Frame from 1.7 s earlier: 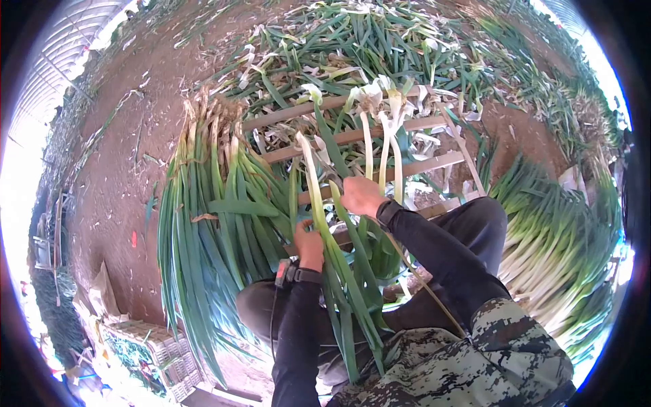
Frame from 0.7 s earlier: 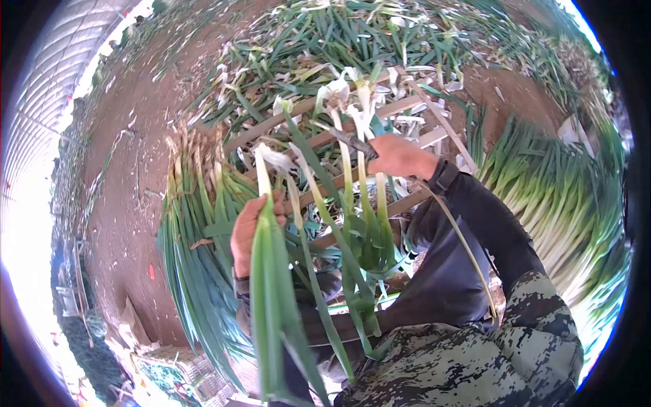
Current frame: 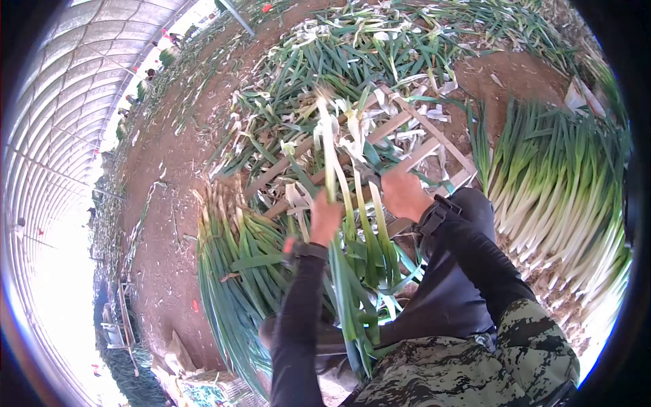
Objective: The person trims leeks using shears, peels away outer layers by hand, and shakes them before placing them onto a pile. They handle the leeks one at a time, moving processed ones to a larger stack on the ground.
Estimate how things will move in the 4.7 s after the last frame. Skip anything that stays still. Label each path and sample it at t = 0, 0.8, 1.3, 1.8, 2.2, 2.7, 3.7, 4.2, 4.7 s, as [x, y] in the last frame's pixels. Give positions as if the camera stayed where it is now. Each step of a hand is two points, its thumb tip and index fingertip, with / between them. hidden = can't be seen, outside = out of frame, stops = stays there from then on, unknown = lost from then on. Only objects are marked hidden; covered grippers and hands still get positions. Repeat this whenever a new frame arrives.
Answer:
metal trimming tool with hose: [368, 175] [346, 183] [336, 181] [339, 188] [350, 201] [349, 267] [320, 254] [303, 221] [305, 214]
slender leek: [333, 209] [352, 224] stops
leek with dry brown skin: hidden [243, 241] [242, 236] [200, 221] [139, 235] [318, 254] [320, 252] [313, 243] [312, 241]
left hand: [337, 204]/[328, 189] [322, 233]/[322, 232] [251, 239]/[248, 240] [200, 228]/[195, 222] [134, 220]/[139, 216] [316, 252]/[318, 249] [310, 250]/[308, 251] [311, 252]/[309, 253] [311, 252]/[311, 248]
right hand: [388, 193]/[391, 190] [359, 198]/[364, 187] [354, 197]/[356, 184] [354, 205]/[357, 192] [347, 225]/[357, 223] [361, 288]/[370, 278] [332, 270]/[340, 263] [309, 232]/[318, 227] [313, 225]/[322, 219]

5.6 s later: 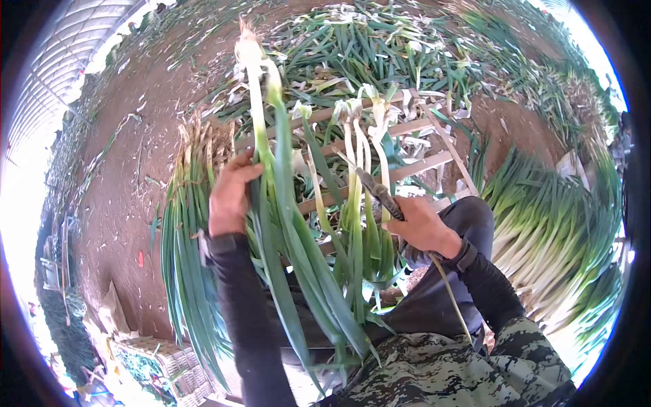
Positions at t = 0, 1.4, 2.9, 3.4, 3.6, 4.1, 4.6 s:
metal trimming tool with hose: [378, 191] [400, 178] [410, 180] [383, 221] [368, 241] [361, 241] [351, 238]
leek with dry brown skin: [267, 163] [360, 201] stops
thick broad-leaved leek: [232, 183] [247, 192] [117, 66] [321, 220] [323, 227] [331, 229] [327, 225]
left hand: [259, 168]/[262, 150] [262, 193]/[259, 193] [117, 25]/[133, 36] [314, 212]/[316, 212] [311, 212]/[315, 212] [311, 214]/[313, 215] [319, 214]/[321, 212]
right hand: [388, 227]/[397, 217] [402, 199]/[410, 195] [407, 202]/[408, 202] [394, 251]/[405, 247] [379, 264]/[387, 256] [373, 264]/[382, 256] [364, 263]/[374, 254]

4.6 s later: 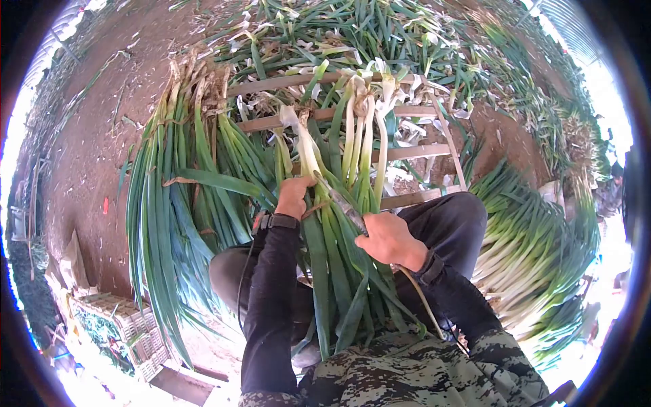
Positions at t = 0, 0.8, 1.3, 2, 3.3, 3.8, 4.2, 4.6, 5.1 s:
metal trimming tool with hose: [349, 211] [332, 170] [325, 143] [346, 179] [322, 156] [335, 164] [345, 167] [402, 173] [425, 178]
thick broad-leaved leek: [318, 191] [324, 187] [318, 179] [322, 190] [313, 184] [313, 182] [303, 180] [248, 94] [308, 117]
left hand: [311, 178]/[314, 176] [318, 177]/[320, 178] [315, 180]/[317, 179] [322, 192]/[323, 187] [303, 191]/[304, 193] [252, 115]/[247, 109] [307, 165]/[300, 170] [247, 66]/[256, 77] [306, 97]/[304, 106]
right hand: [360, 240]/[371, 232] [341, 188]/[349, 189] [333, 155]/[338, 155] [360, 200]/[367, 198] [338, 163]/[343, 165] [348, 174]/[356, 175] [366, 189]/[373, 187] [413, 191]/[420, 186] [427, 199]/[435, 184]

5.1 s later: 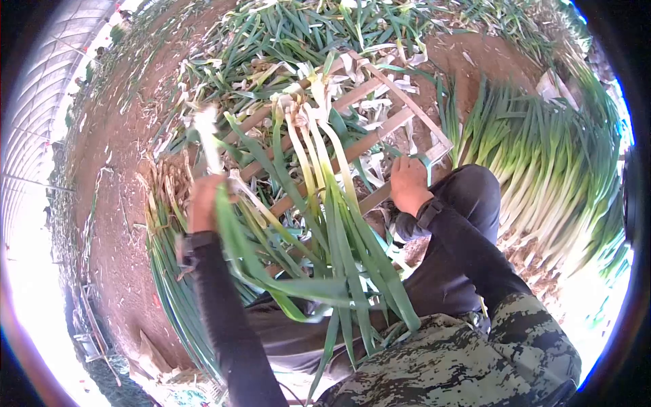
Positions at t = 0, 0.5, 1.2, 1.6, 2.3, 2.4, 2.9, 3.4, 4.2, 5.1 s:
metal trimming tool with hose: [394, 160] [376, 173] stops
thick broad-leaved leek: [222, 198] [286, 222] [295, 211] [308, 195] hidden hidden hidden hidden hidden hidden
bunch of peeled leeks: [331, 195] [325, 197] [323, 193] [324, 188] [313, 188] [310, 186] [261, 185] [191, 304] [264, 341] [347, 377]
handful of leek peelings: hidden hidden hidden hidden hidden hidden hidden hidden [307, 187] [313, 239]
left hand: [221, 174]/[226, 179] [287, 202]/[290, 200] [301, 195]/[301, 189] [311, 184]/[308, 178] [307, 201]/[305, 192] [306, 200]/[304, 192] [261, 182]/[259, 154] [179, 303]/[173, 257] [252, 338]/[254, 304] [349, 394]/[346, 372]
right hand: [398, 185]/[401, 166] [324, 199]/[323, 198] [336, 155]/[343, 156] [336, 175]/[334, 181] [320, 161]/[309, 170] [317, 164]/[307, 172] [268, 151]/[252, 156] [202, 253]/[188, 233] [265, 316]/[245, 318] [338, 249]/[309, 261]

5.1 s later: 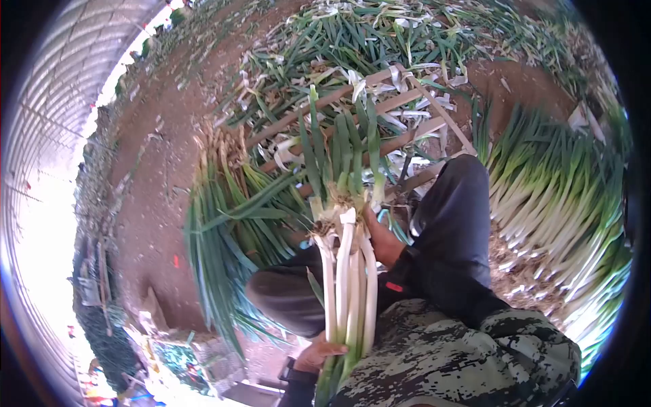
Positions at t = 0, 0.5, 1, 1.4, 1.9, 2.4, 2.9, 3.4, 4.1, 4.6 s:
handful of leek peelings: [344, 193] [323, 176] [338, 152] [333, 236] [324, 218] [385, 209] hidden hidden hidden hidden
left hand: [342, 350]/[345, 331] [342, 351]/[348, 330] [340, 358]/[349, 341] [351, 359]/[355, 343] [348, 359]/[352, 343] [337, 356]/[343, 341] [346, 351]/[348, 335] [347, 351]/[350, 337] [339, 351]/[345, 334] [336, 349]/[344, 325]
right hand: [363, 204]/[337, 214] [317, 186]/[318, 187] [324, 166]/[322, 161] [330, 260]/[317, 242] [328, 231]/[321, 217] [382, 206]/[372, 200] [336, 237]/[316, 220] [359, 145]/[368, 140] [370, 168]/[375, 168] [350, 233]/[343, 232]

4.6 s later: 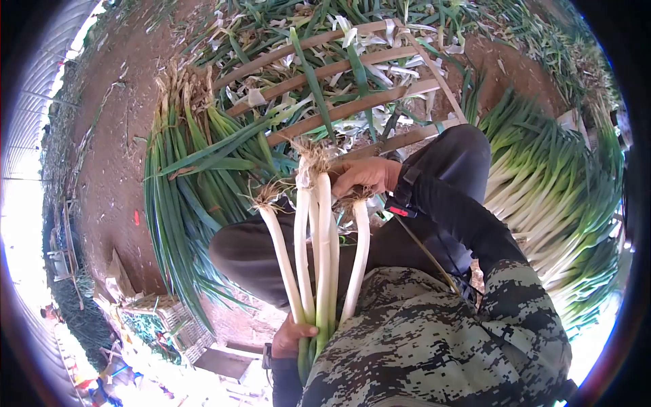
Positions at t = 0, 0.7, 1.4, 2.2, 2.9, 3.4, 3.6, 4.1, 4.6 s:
bunch of peeled leeks: [319, 310] [318, 306] [317, 309] [315, 307] [313, 310] [314, 309] [326, 310] [341, 285] [346, 282]
left hand: [318, 331]/[323, 300] [319, 329]/[324, 299] [312, 327]/[316, 298] [308, 324]/[313, 294] [307, 329]/[309, 301] [309, 330]/[316, 300] [316, 328]/[330, 304] [317, 308]/[325, 299] [321, 304]/[326, 296]
right hand: [334, 194]/[324, 192] [318, 172]/[323, 176] [365, 126]/[370, 130] [352, 214]/[337, 204] [368, 115]/[370, 111] [316, 143]/[303, 113] [335, 173]/[322, 162] [356, 146]/[365, 143] [363, 265]/[341, 255]

